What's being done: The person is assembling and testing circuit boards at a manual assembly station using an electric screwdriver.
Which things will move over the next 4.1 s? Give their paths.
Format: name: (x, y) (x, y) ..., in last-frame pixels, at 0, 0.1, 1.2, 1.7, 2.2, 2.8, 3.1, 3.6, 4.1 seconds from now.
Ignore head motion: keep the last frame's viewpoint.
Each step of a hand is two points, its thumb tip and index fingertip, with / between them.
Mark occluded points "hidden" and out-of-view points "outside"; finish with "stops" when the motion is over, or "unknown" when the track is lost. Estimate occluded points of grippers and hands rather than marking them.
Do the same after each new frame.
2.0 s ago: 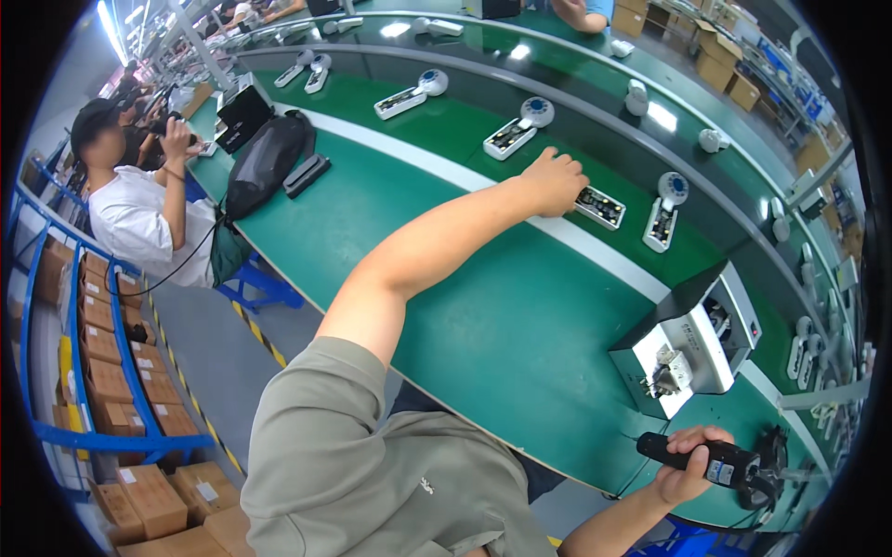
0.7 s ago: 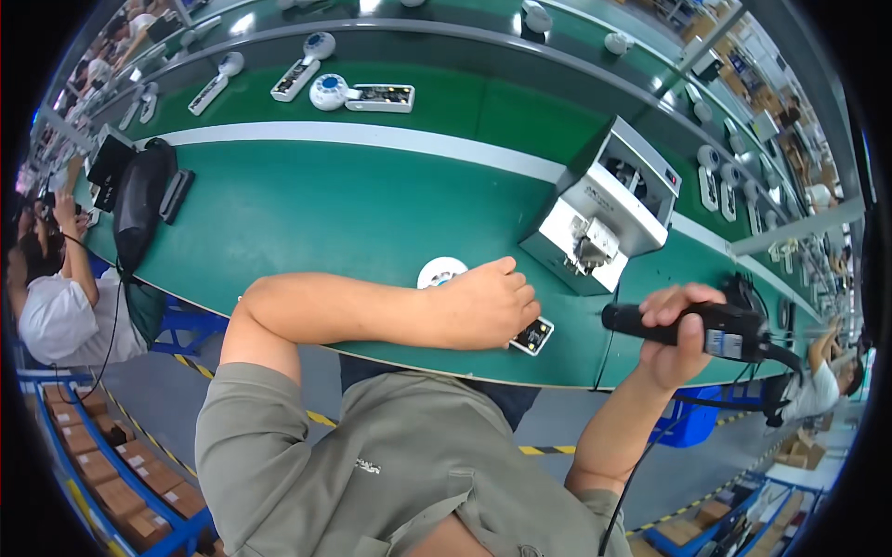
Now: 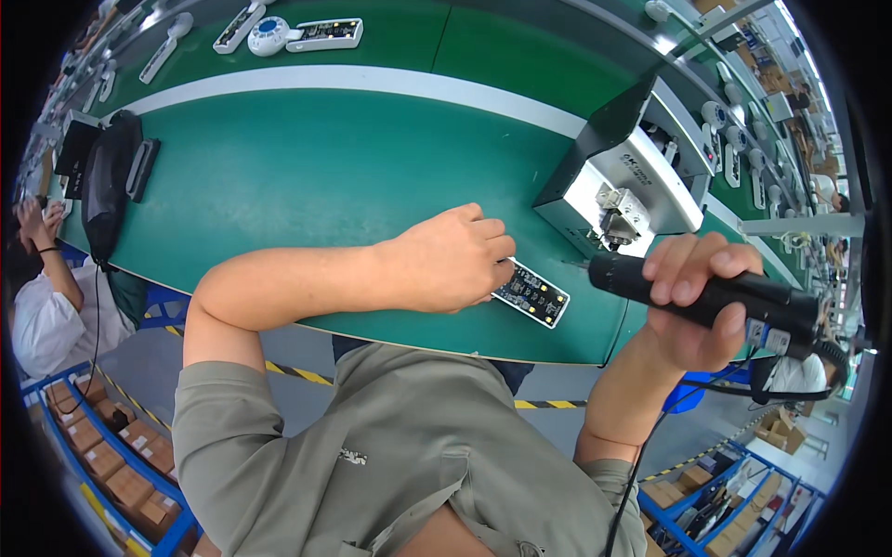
black electric screwdriver: (704, 298) (684, 298) (740, 308) (719, 311) (686, 325) (684, 319) (682, 323) (729, 302) (648, 318)
right hand: (728, 316)/(726, 257) (707, 315)/(705, 253) (777, 339)/(780, 291) (735, 326)/(732, 267) (698, 341)/(699, 286) (684, 336)/(687, 298) (677, 333)/(680, 292) (746, 316)/(750, 261) (654, 361)/(651, 285)

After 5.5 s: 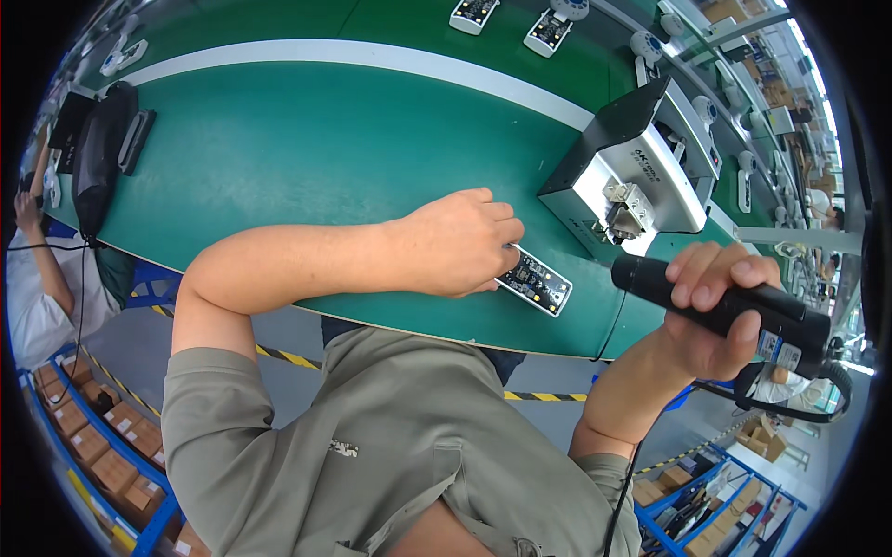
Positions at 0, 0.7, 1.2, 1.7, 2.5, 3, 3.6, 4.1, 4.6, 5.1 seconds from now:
black electric screwdriver: (722, 305) (678, 347) (673, 349) (690, 330) (682, 321) (684, 312) (733, 349) (731, 289) (688, 289) (633, 286)
white handheld device with exposed circuit board: (517, 270) (513, 273) (512, 276) (477, 271) (330, 5) stops
white handheld device with exposed circuit board: (645, 60) (645, 60) (645, 60) (645, 60) outside outside (577, 290) (551, 278) (544, 270) (503, 288)
left hand: (488, 276)/(500, 253) (485, 275)/(500, 254) (484, 276)/(499, 253) (456, 259)/(490, 232) (528, 4)/(545, 2) outside (500, 273)/(533, 245) (513, 274)/(532, 251) (510, 276)/(529, 255) (485, 277)/(485, 262)
right hand: (745, 329)/(743, 269) (682, 380)/(691, 325) (664, 391)/(678, 336) (699, 342)/(706, 306) (675, 314)/(682, 288) (661, 304)/(672, 280) (731, 345)/(740, 310) (734, 294)/(738, 246) (688, 301)/(691, 251) (648, 292)/(636, 253)

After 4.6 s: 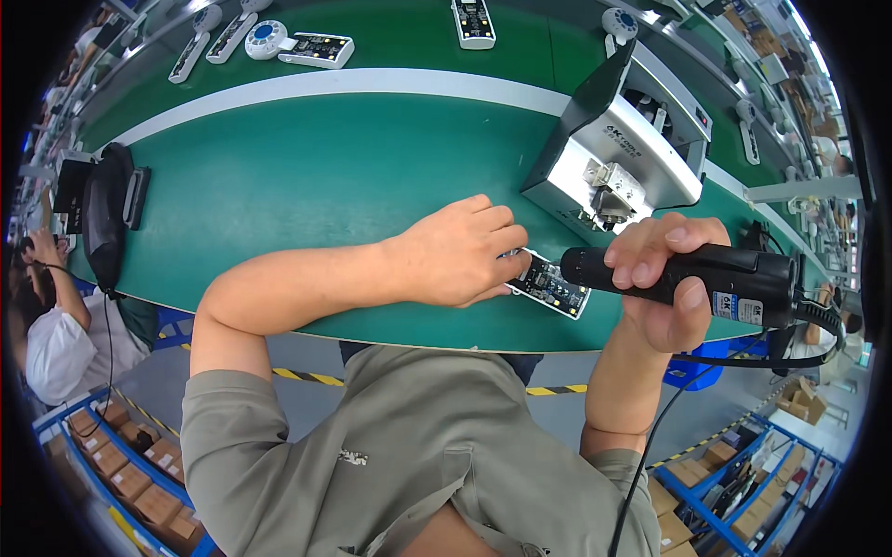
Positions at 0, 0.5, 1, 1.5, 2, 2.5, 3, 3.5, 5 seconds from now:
black electric screwdriver: (683, 278) (607, 290) hidden hidden hidden hidden hidden hidden (732, 284)
white handheld device with exposed circuit board: (528, 274) (498, 294) (557, 258) (555, 273) (553, 289) (562, 280) (571, 271) (572, 276) (502, 246)
left hand: (501, 282)/(517, 258) (474, 287)/(472, 272) (533, 263)/(534, 235) (577, 292)/(567, 250) (558, 302)/(549, 270) (561, 302)/(555, 279) (555, 273)/(551, 245) (563, 280)/(556, 249) (481, 259)/(493, 233)
right hand: (684, 293)/(681, 233) (625, 296)/(605, 252) (781, 266)/(767, 232) (735, 243)/(737, 238) (721, 283)/(725, 269) (712, 311)/(719, 285) (748, 318)/(750, 318) (775, 315)/(765, 277) (753, 303)/(754, 233)

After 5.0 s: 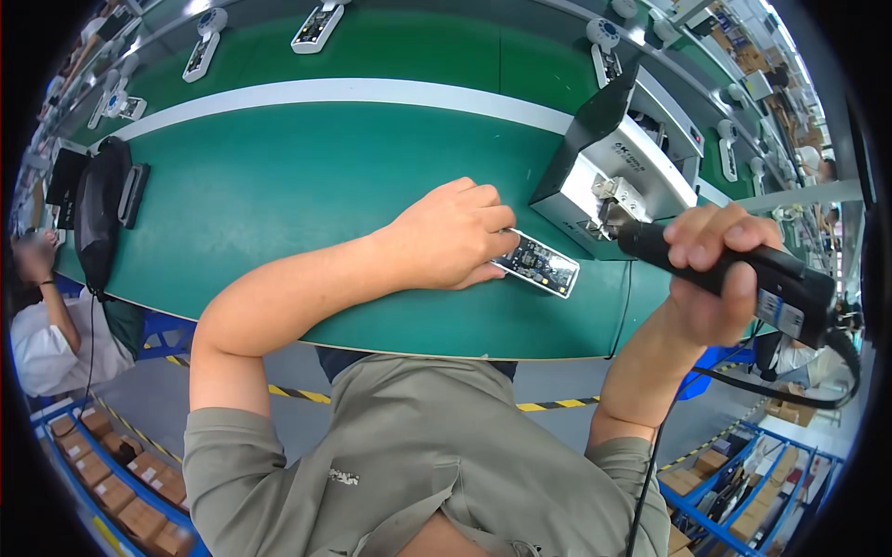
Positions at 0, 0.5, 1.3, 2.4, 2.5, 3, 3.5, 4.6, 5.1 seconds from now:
black electric screwdriver: (728, 272) (697, 280) (738, 284) (671, 283) (666, 281) (665, 272) (685, 302) (642, 293) (619, 288)
left hand: (492, 269)/(505, 245) (491, 271)/(501, 246) (492, 272)/(502, 246) (491, 271)/(500, 245) (494, 273)/(500, 246) (493, 276)/(500, 245) (521, 264)/(524, 239) (488, 270)/(496, 242) (491, 267)/(497, 242)
right hand: (746, 286)/(742, 229) (714, 292)/(709, 239) (755, 304)/(754, 255) (668, 300)/(676, 255) (660, 293)/(664, 251) (666, 280)/(669, 236) (723, 345)/(735, 273) (666, 326)/(665, 249) (624, 323)/(630, 253)

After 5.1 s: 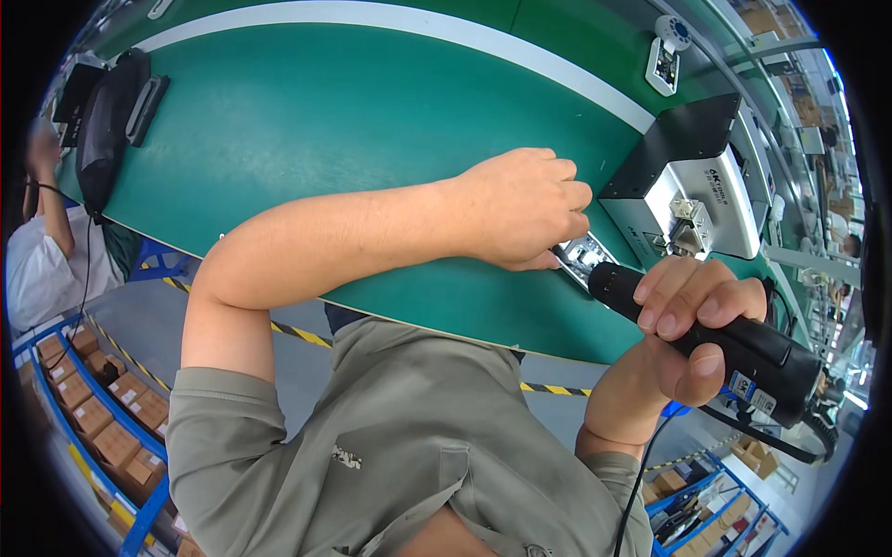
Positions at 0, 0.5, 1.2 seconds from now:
black electric screwdriver: (704, 331) (780, 358) (737, 365)
right hand: (699, 368)/(722, 300) (807, 394)/(821, 347) (750, 394)/(767, 337)

